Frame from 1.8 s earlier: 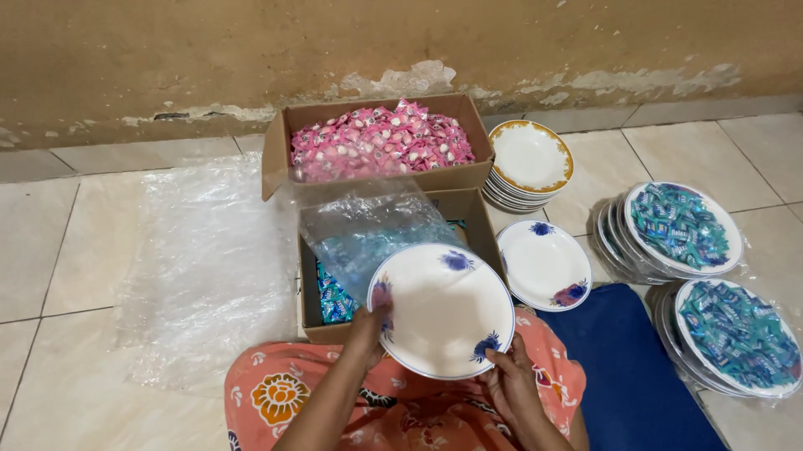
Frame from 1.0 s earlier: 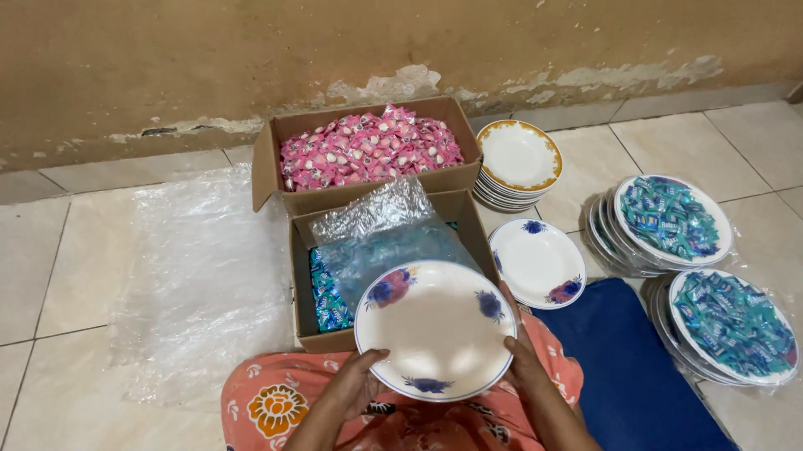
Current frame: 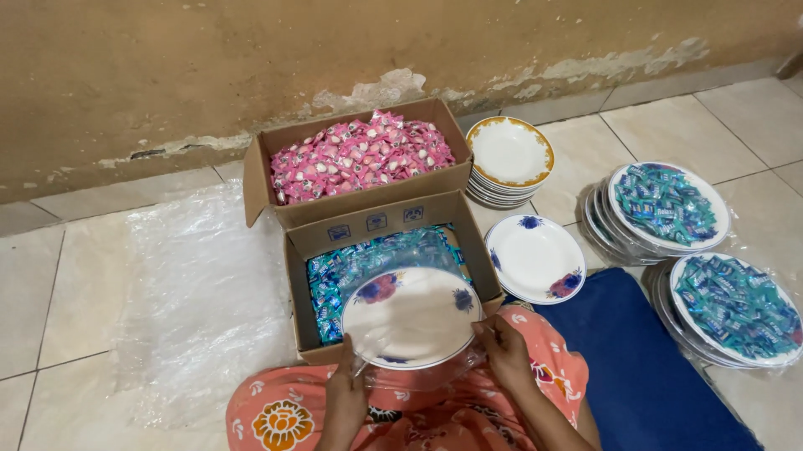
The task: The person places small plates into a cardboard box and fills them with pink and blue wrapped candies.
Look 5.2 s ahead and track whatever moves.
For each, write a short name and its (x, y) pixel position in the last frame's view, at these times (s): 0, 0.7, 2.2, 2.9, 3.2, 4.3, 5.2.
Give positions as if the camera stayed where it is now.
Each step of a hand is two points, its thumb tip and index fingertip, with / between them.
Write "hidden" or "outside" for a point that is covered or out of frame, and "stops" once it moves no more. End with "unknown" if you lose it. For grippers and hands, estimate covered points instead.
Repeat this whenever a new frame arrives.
white plate with blue and pink flowers: (412, 318) (405, 310) (405, 304) stops
clear plastic bag: (408, 307) (414, 346) (415, 328) (410, 322) (412, 321) (412, 314) (409, 313)
left hand: (355, 373)/(344, 335) (348, 396)/(344, 346) (372, 346)/(376, 346) (345, 328)/(345, 326) (359, 326)/(360, 330) (371, 348)/(369, 348) (366, 334)/(368, 346)
right hand: (477, 325)/(476, 333) (493, 358)/(487, 353) (489, 296)/(489, 304) (474, 340)/(472, 335) (481, 298)/(478, 297) (476, 289)/(474, 288) (465, 282)/(462, 284)

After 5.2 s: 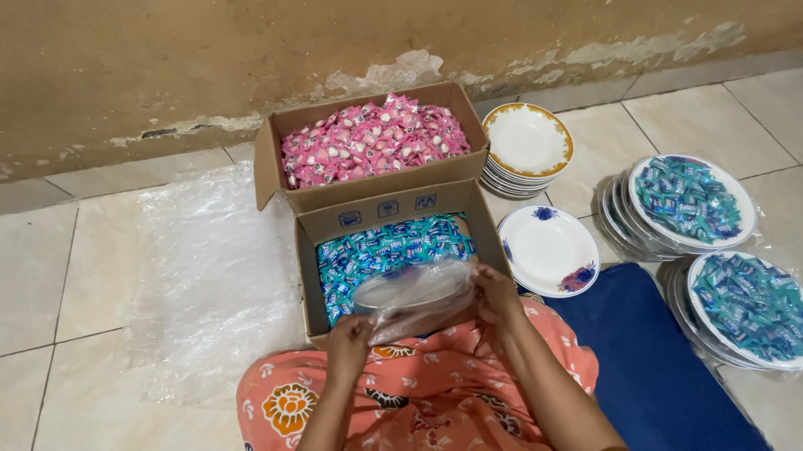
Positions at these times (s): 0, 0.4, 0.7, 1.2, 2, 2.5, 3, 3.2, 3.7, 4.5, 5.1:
white plate with blue and pink flowers: (413, 288) (410, 288) (411, 289) (405, 295) (411, 284) (423, 283) (423, 287) (418, 288) (421, 282) (419, 283) (405, 266)
clear plastic bag: (415, 301) (409, 297) (412, 300) (405, 303) (411, 284) (423, 283) (423, 287) (418, 288) (421, 285) (419, 283) (408, 272)
left hand: (371, 321)/(373, 333) (347, 294)/(347, 298) (375, 314)/(356, 308) (345, 297)/(347, 295) (357, 285)/(358, 284) (316, 294)/(313, 296) (376, 304)/(370, 300) (369, 301)/(361, 284) (374, 301)/(381, 275) (383, 295)/(382, 274) (352, 281)/(346, 279)
right hand: (473, 271)/(469, 272) (448, 298)/(456, 284) (469, 296)/(480, 279) (467, 312)/(457, 295) (451, 259)/(456, 256) (489, 255)/(488, 250) (465, 275)/(472, 258) (473, 280)/(472, 264) (471, 276)/(452, 255) (454, 275)/(457, 262) (460, 258)/(460, 229)

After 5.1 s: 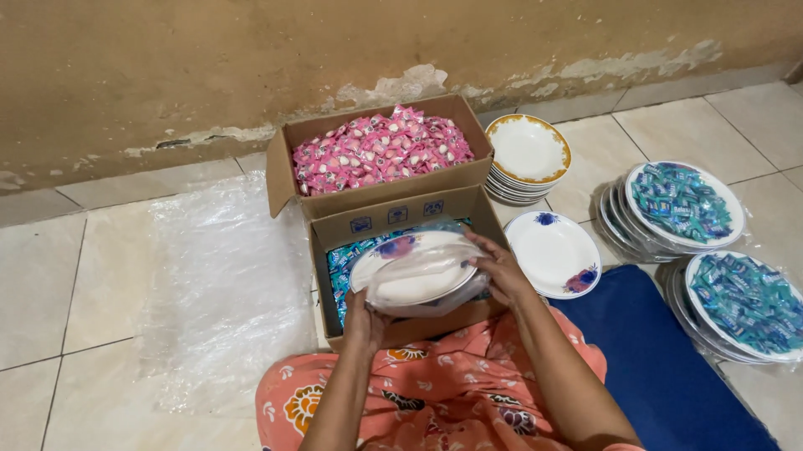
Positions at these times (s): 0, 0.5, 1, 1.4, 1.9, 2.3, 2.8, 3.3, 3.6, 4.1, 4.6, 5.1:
white plate with blue and pink flowers: (415, 269) (382, 272) (375, 277) (387, 272) (387, 279) stops
clear plastic bag: (419, 276) (389, 280) (381, 284) (392, 280) stops
handful of blue wrapped candies: hidden hidden hidden hidden hidden hidden hidden (389, 315) (396, 291) (388, 275) stops
left hand: (364, 285)/(357, 285) (334, 301)/(332, 294) (326, 304)/(324, 294) (336, 290)/(335, 284) (345, 283)/(340, 282) (343, 328)/(342, 324) (334, 308)/(336, 300) (382, 311)/(386, 303) (378, 304)/(382, 279) (355, 300)/(357, 296) (349, 321)/(345, 311) (335, 344)/(333, 333)
right hand: (470, 261)/(469, 233) (429, 249)/(434, 234) (442, 283)/(446, 256) (443, 297)/(444, 279) (458, 298)/(459, 292) (451, 281)/(451, 276) (453, 271)/(450, 265) (448, 280)/(444, 272) (420, 293)/(414, 286) (446, 277)/(440, 265) (454, 317)/(447, 305) (455, 293)/(455, 295)

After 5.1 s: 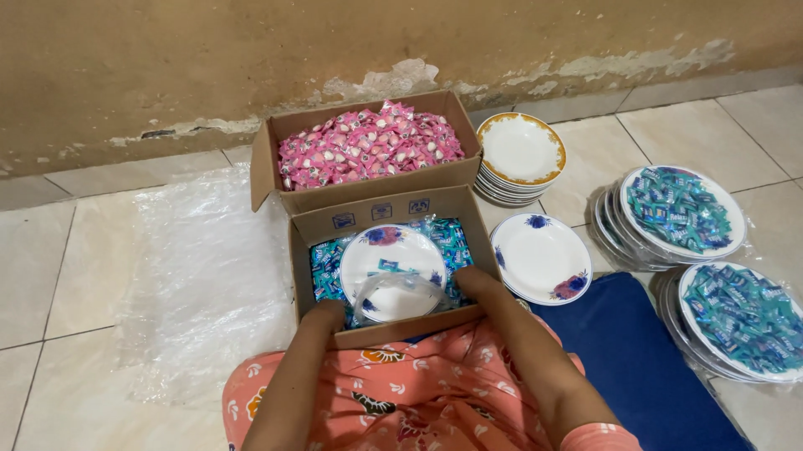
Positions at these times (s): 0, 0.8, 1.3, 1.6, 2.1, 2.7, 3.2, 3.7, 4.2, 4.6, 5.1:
left hand: (337, 333)/(335, 323) (341, 326)/(337, 324) (339, 321)/(338, 319) (336, 303)/(339, 299) (352, 296)/(351, 290) (380, 298)/(381, 265) (345, 301)/(336, 288) (341, 321)/(337, 318) (333, 311)/(334, 311) (330, 301)/(339, 291) (361, 282)/(364, 264)
right hand: (459, 288)/(459, 290) (466, 267)/(457, 255) (466, 265)/(458, 252) (466, 264)/(459, 251) (465, 265)/(458, 252) (410, 292)/(397, 281) (443, 272)/(440, 258) (457, 304)/(459, 297) (470, 270)/(454, 259) (468, 268)/(456, 250) (467, 271)/(457, 252)

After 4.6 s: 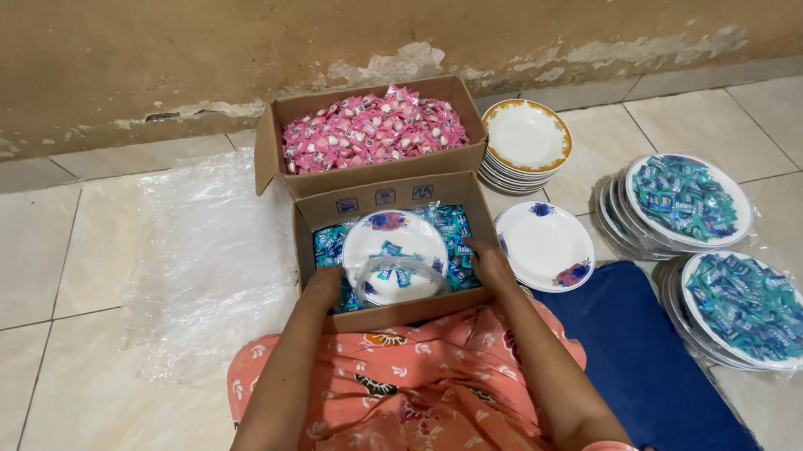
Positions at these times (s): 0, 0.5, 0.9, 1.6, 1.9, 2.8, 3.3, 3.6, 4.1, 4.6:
left hand: (334, 286)/(343, 277) (365, 267)/(368, 250) (379, 284)/(391, 278) (377, 295)/(370, 256) (350, 274)/(355, 273) (337, 290)/(338, 294) (334, 284)/(339, 277) (357, 279)/(355, 268) (375, 284)/(382, 270) (346, 295)/(345, 295)
right hand: (472, 255)/(460, 237) (471, 257)/(461, 238) (435, 276)/(423, 260) (441, 261)/(439, 252) (455, 259)/(449, 252) (475, 262)/(461, 265) (478, 257)/(463, 248) (470, 257)/(458, 244) (458, 269)/(445, 256) (445, 258)/(438, 249)

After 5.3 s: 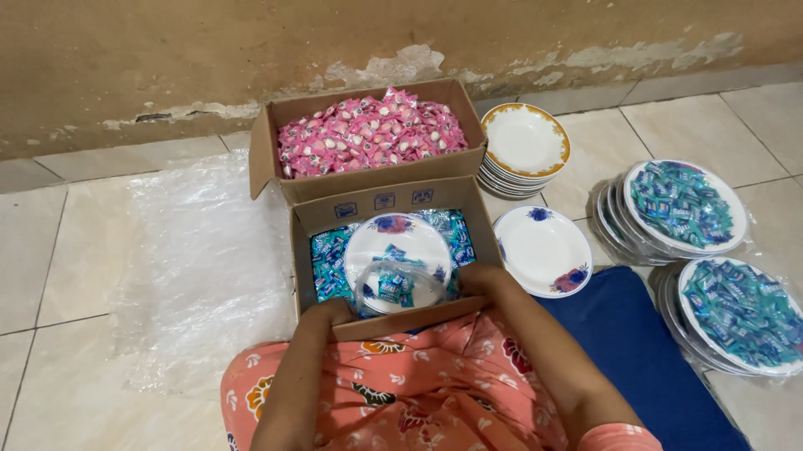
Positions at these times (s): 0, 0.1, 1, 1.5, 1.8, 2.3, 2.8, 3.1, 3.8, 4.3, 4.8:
left hand: (360, 317)/(356, 316) (365, 319)/(359, 318) (350, 298)/(350, 291) (353, 290)/(350, 283) (367, 284)/(365, 282) (382, 285)/(382, 274) (352, 305)/(341, 295) (367, 319)/(358, 316) (336, 296)/(345, 302) (340, 303)/(347, 288) (388, 298)/(392, 289)
right hand: (457, 294)/(461, 290) (462, 293)/(465, 291) (469, 246)/(467, 256) (465, 249)/(461, 257) (472, 246)/(467, 257) (455, 254)/(454, 259) (432, 252)/(423, 252) (456, 278)/(459, 273) (471, 272)/(459, 270) (467, 268)/(455, 266) (455, 270)/(441, 264)

